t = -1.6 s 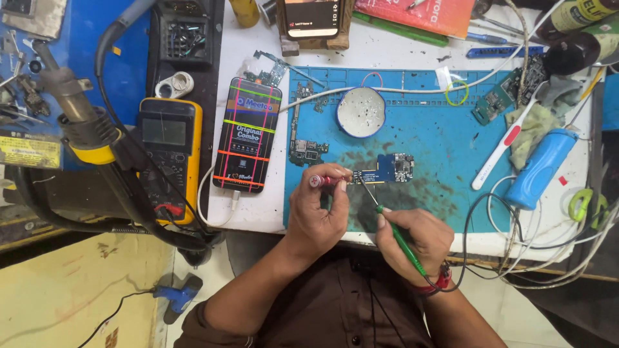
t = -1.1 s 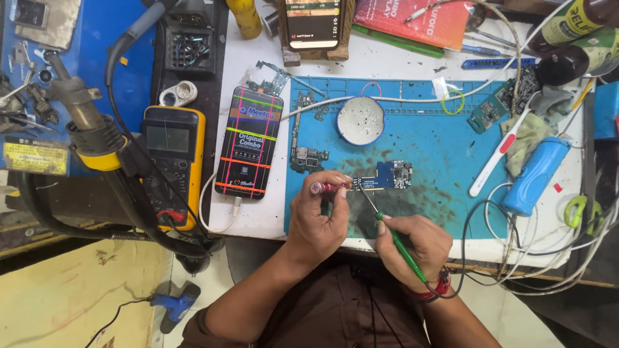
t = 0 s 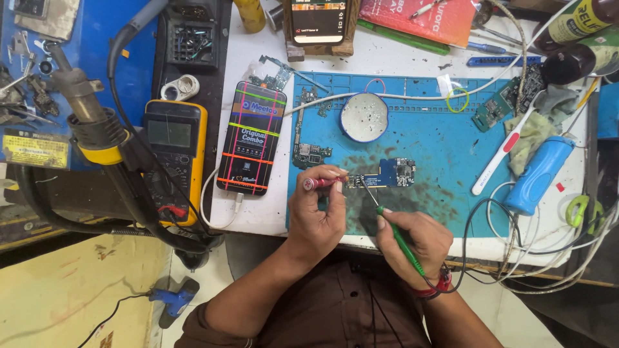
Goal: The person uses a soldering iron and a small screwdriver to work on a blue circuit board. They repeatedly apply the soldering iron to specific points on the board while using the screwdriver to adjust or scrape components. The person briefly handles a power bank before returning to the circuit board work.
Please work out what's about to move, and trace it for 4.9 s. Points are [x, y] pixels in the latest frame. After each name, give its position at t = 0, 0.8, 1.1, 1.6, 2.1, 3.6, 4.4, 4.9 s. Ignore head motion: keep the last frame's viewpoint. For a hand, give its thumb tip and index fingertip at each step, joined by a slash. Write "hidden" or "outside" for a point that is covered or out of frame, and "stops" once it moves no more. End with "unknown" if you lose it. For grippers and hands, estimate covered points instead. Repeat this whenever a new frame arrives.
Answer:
green-handled soldering iron: [392, 226] [393, 228] [391, 228] [402, 183] [415, 207] [400, 221] stops
blue circuit board: [386, 174] [386, 174] [386, 174] [378, 177] [378, 193] stops
left hand: [338, 185]/[332, 174] [340, 184]/[334, 173] [341, 184]/[335, 173] [336, 186]/[330, 173] [340, 177]/[333, 166] [346, 176]/[341, 165] stops
right hand: [382, 218]/[387, 211] [382, 218]/[387, 213] [382, 221]/[388, 215] [395, 195]/[391, 166] [394, 213]/[418, 183] [389, 214]/[395, 207] stops

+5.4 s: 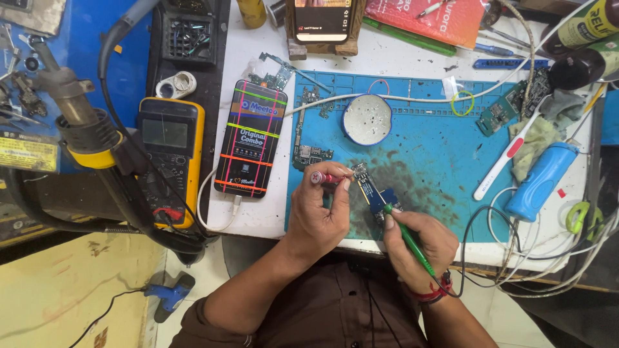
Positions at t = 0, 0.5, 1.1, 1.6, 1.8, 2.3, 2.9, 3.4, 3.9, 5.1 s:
green-handled soldering iron: [400, 226] [401, 227] [403, 209] [387, 209] [378, 217] [417, 213] [409, 215] stops
small red screwdriver: [331, 178] [330, 178] [329, 177] [314, 175] [321, 177] [334, 179] stops
blue circuit board: [377, 195] [377, 195] [373, 196] [354, 198] stops
left hand: [346, 180]/[340, 168] [346, 181]/[339, 170] [344, 181]/[340, 170] [331, 178]/[322, 166] [336, 179]/[328, 168] [350, 178]/[343, 172] stops
right hand: [390, 217]/[396, 211] [391, 219]/[397, 213] [393, 230]/[389, 196] [363, 236]/[376, 199] [352, 236]/[364, 205] [410, 207]/[413, 197] [399, 208]/[401, 203] stops

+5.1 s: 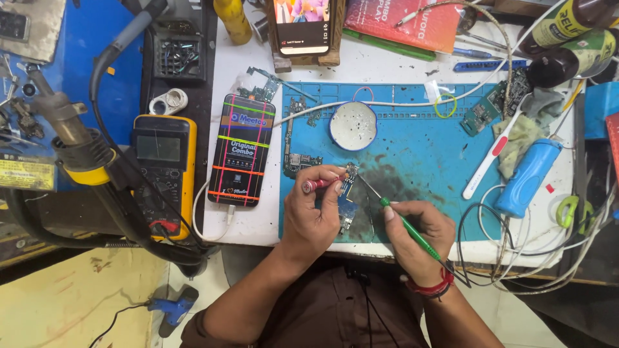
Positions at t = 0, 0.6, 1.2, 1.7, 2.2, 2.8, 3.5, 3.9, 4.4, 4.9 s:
green-handled soldering iron: [400, 218] [357, 209] [373, 193] [371, 191] [381, 197] [413, 210] [412, 240] stops
small red screwdriver: [323, 183] [263, 190] [289, 212] [296, 208] [304, 206] [327, 194] [338, 196] stops
blue circuit board: [344, 200] [335, 192] [333, 191] [339, 185] [339, 174] [342, 169] stops
left hand: [338, 182]/[331, 176] [272, 191]/[254, 182] [298, 212]/[283, 204] [306, 210]/[291, 200] [317, 208]/[303, 196] [341, 198]/[336, 186] [352, 198]/[346, 191] stops
right hand: [391, 212]/[393, 206] [331, 223]/[342, 193] [350, 196]/[363, 183] [349, 194]/[362, 179] [359, 194]/[370, 185] [403, 218]/[420, 192] [401, 232]/[407, 229] stops

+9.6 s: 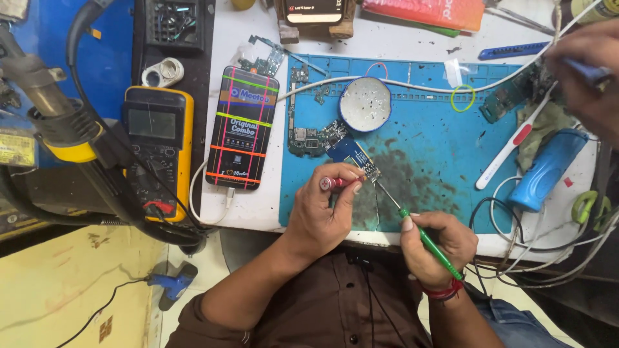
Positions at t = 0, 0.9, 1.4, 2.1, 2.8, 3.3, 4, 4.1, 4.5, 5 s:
green-handled soldering iron: [419, 229] [415, 230] [418, 229] [427, 239] [468, 196] [479, 179] [416, 218] [413, 222] stops
small red screwdriver: [341, 182] [340, 182] [340, 181] [470, 239] hidden hidden hidden hidden hidden hidden
small blue screwdriver: [510, 29] [510, 29] [510, 29] [510, 29] [510, 29] [413, 108] [331, 175] [334, 175] [339, 179] [340, 178]
left hand: [356, 183]/[349, 175] [358, 184]/[350, 175] [359, 181]/[351, 172] [428, 218]/[444, 178] [347, 199]/[349, 179] [348, 199]/[345, 164] [352, 178]/[352, 168] [355, 178]/[353, 169] [359, 180]/[356, 170] [360, 180]/[356, 169]
right hand: [410, 219]/[415, 216] [407, 220]/[412, 217] [410, 220]/[414, 216] [418, 224]/[425, 217] [451, 181]/[458, 166] [461, 167]/[461, 163] [414, 216]/[411, 196] [407, 214]/[408, 202] [398, 212]/[406, 208] [397, 212]/[404, 210]

